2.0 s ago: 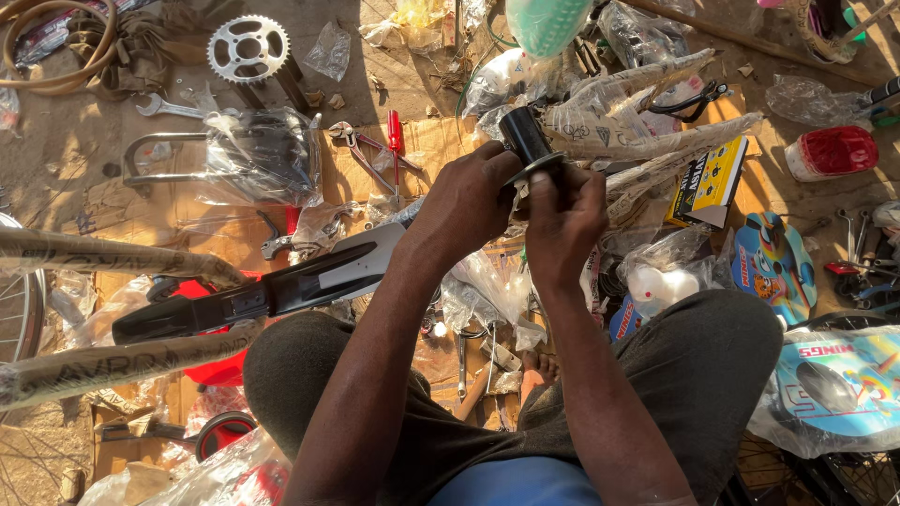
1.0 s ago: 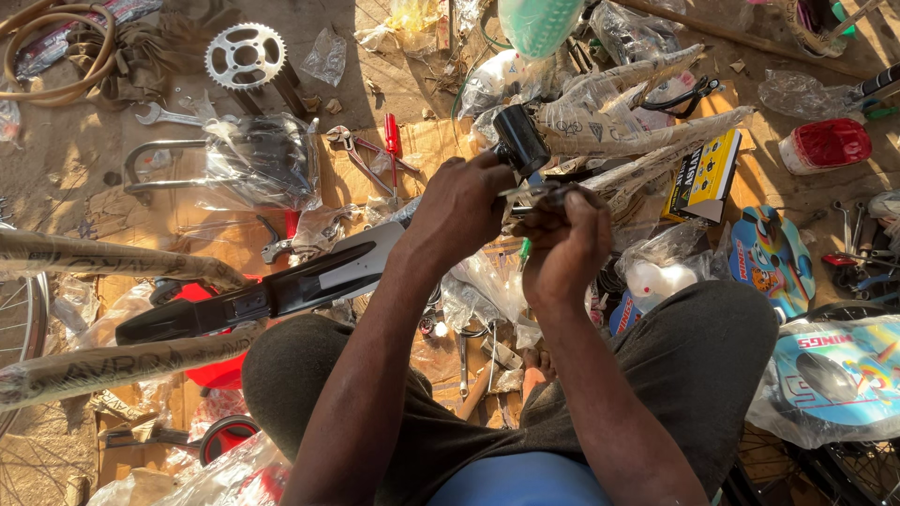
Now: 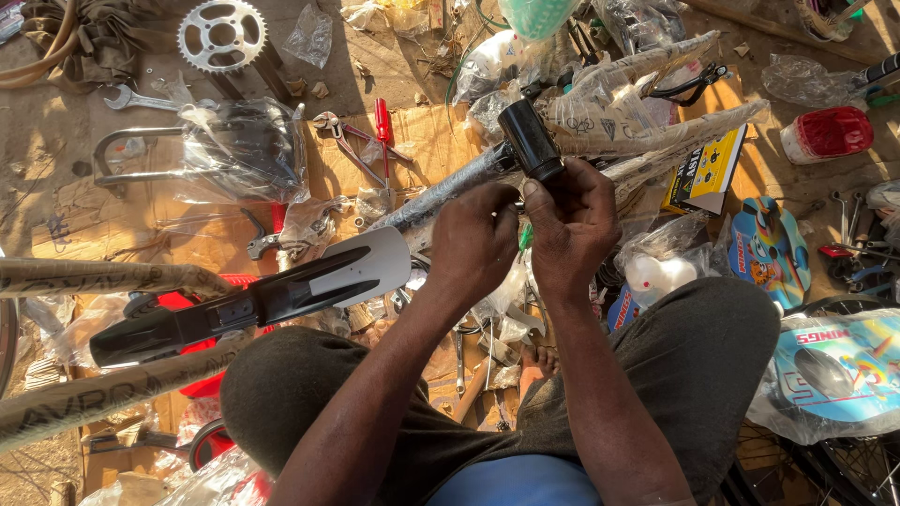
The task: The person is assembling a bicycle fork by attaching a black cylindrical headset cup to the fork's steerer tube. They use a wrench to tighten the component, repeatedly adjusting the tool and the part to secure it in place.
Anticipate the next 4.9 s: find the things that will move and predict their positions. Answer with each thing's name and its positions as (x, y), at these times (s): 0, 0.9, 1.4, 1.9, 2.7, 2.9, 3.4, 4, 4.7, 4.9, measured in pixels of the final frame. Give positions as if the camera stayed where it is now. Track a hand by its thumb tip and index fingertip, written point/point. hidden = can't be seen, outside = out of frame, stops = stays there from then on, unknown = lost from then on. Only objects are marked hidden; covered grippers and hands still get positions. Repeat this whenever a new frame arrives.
left hand: (509, 203)/(515, 203) (492, 184)/(527, 184) (500, 185)/(529, 199) (512, 187)/(533, 196) (506, 185)/(528, 200) stops
right hand: (533, 188)/(564, 164) (532, 188)/(555, 168) (535, 190)/(555, 171) (524, 196)/(541, 170) (529, 192)/(553, 167) (521, 189)/(544, 167) (528, 192)/(548, 167) (540, 186)/(555, 169) (524, 190)/(558, 166) (537, 181)/(557, 173)

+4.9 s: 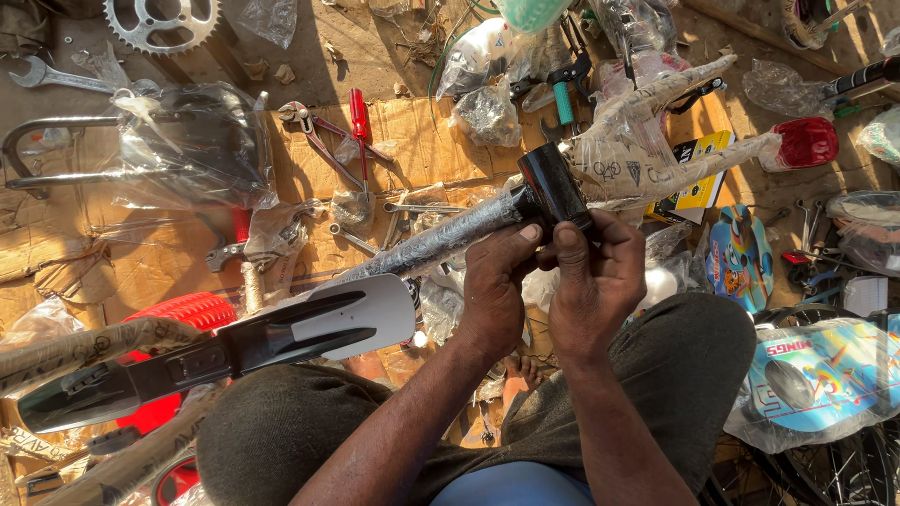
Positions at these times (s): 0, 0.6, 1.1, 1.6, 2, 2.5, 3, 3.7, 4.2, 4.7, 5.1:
small black threaded bearing cup: (579, 231) (573, 231) (577, 233) (576, 239) (574, 225) (593, 249) (589, 290) (573, 241) stops
left hand: (523, 230)/(551, 240) (526, 230)/(555, 232) (526, 233)/(556, 230) (539, 230)/(548, 271) (539, 223)/(531, 239) (540, 227)/(524, 216) (542, 242)/(500, 184) (524, 259)/(515, 177) (560, 257)/(516, 141) (568, 249)/(510, 140) (570, 255)/(518, 149)
right hand: (568, 235)/(586, 220) (544, 232)/(583, 214) (555, 231)/(590, 215) (572, 217)/(540, 240) (536, 222)/(586, 246) (559, 259)/(564, 232) (579, 311)/(580, 252) (551, 253)/(594, 227) (549, 247)/(587, 225) (542, 246)/(589, 227) (538, 249)/(586, 230)

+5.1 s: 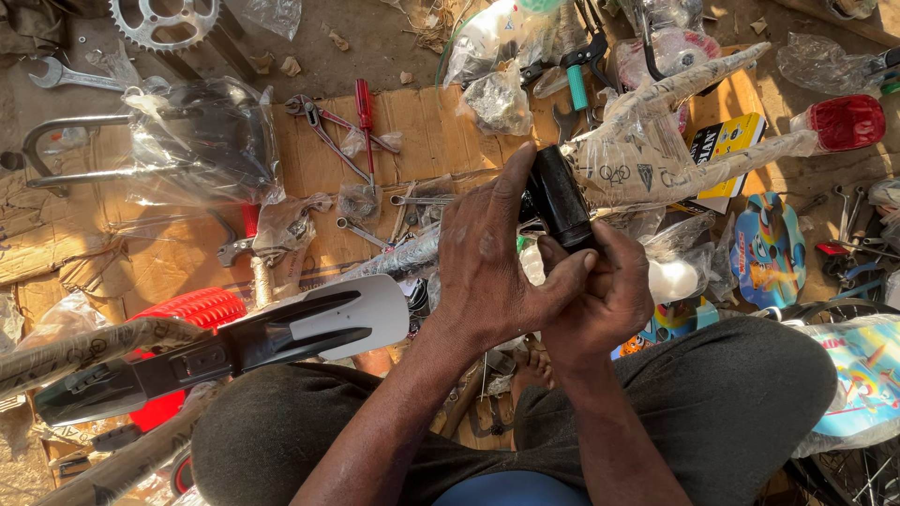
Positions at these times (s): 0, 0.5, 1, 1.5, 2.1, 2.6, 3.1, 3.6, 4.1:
small black threaded bearing cup: (578, 240) (572, 236) (574, 237) (573, 237) (569, 235) (572, 238) (569, 233) (566, 225) (578, 212)
left hand: (581, 256)/(523, 145) (567, 245)/(507, 136) (561, 246)/(509, 132) (566, 246)/(508, 130) (565, 244)/(508, 128) (522, 196)/(484, 131) (501, 180)/(473, 128) (510, 180)/(473, 131) (517, 203)/(480, 161)
right hand: (549, 248)/(599, 228) (567, 250)/(588, 223) (545, 234)/(600, 220) (537, 245)/(595, 216) (564, 255)/(574, 228) (542, 240)/(585, 217) (558, 237)/(540, 247) (532, 240)/(543, 247) (507, 266)/(519, 262)

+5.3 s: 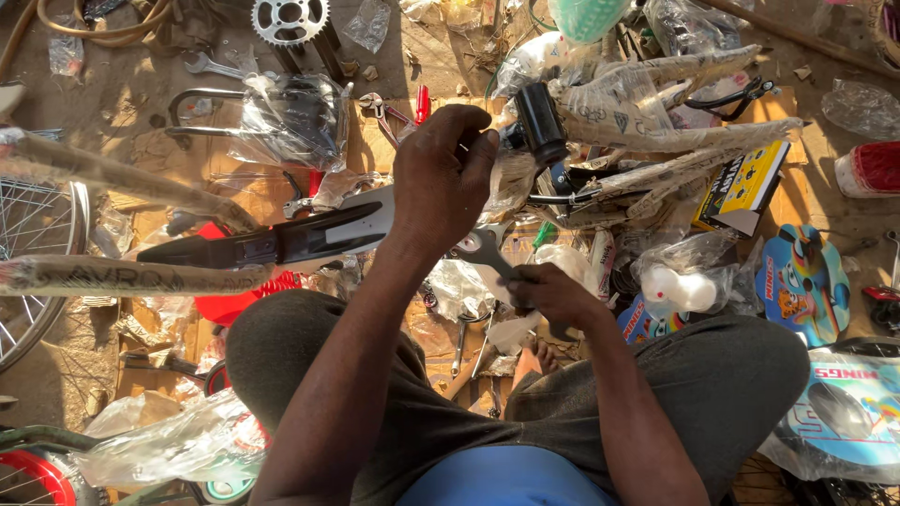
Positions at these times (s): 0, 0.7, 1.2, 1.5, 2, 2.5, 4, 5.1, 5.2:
large flat steel wrench: (516, 282) (556, 228) (579, 190) (580, 190) (675, 173) (615, 186) (759, 129) (468, 160) (469, 160)
left hand: (489, 135)/(482, 128) (551, 220)/(537, 215) (551, 174)/(540, 176) (550, 172)/(536, 179) (547, 180)/(535, 181) (547, 177)/(537, 185) (523, 168)/(525, 153) (469, 179)/(447, 193) (478, 173)/(452, 187)
right hand: (510, 291)/(502, 288) (540, 272)/(536, 244) (573, 203)/(568, 212) (568, 199)/(556, 204) (627, 170)/(635, 161) (595, 189)/(595, 183) (686, 141)/(698, 133) (558, 176)/(560, 157) (563, 175)/(563, 156)

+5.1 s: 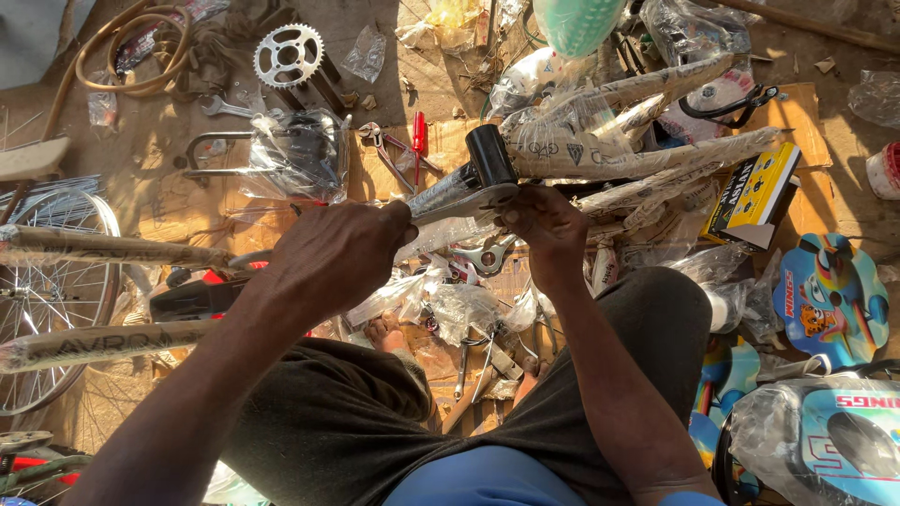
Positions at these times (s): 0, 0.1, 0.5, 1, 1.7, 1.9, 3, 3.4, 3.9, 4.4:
large flat steel wrench: (401, 214) (400, 215) (378, 228) (388, 236) (400, 242) (427, 253) (386, 245) (385, 239) (389, 240) (429, 248)
left hand: (400, 233)/(384, 246) (407, 228)/(388, 240) (411, 228)/(383, 243) (419, 239)/(400, 244) (423, 250)/(404, 255) (440, 255)/(427, 269) (412, 248)/(393, 254) (413, 246)/(397, 252) (415, 248)/(396, 253) (431, 258)/(420, 257)

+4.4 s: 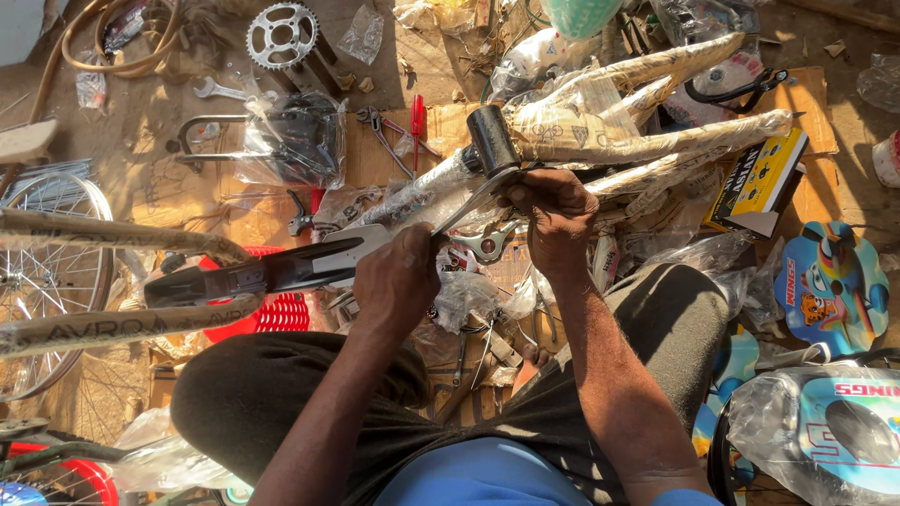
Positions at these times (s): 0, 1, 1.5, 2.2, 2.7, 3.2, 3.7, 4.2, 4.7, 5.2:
plastic-wrapped bicycle frame with fork and mudguard: (491, 141) (487, 158) (492, 151) (479, 207) (469, 202) (472, 197) (471, 195) (469, 196) (445, 216) (501, 203)
small black threaded bearing cup: (505, 176) (497, 188) (497, 188) (497, 188) (497, 188) (492, 233) (493, 231) (492, 231) (474, 245) hidden
large flat steel wrench: (433, 235) (491, 315) (626, 95) (631, 124) (681, 155) (632, 179) (655, 184) (641, 182) (625, 179) (286, 287)
left hand: (436, 246)/(424, 244) (165, 355)/(167, 353) (110, 232)/(125, 227) (73, 236)/(68, 219) (414, 296)/(392, 287) (488, 245)/(472, 241) (485, 245)/(473, 242) (483, 244)/(471, 242) (485, 258)/(423, 204) (489, 264)/(426, 208)
right hand: (521, 193)/(531, 180) (512, 331)/(502, 297) (605, 113)/(629, 105) (605, 155)/(624, 149) (724, 151)/(710, 141) (756, 140)/(705, 152) (778, 162)/(726, 173) (771, 152)/(716, 158) (765, 127)/(736, 124) (298, 319)/(285, 292)

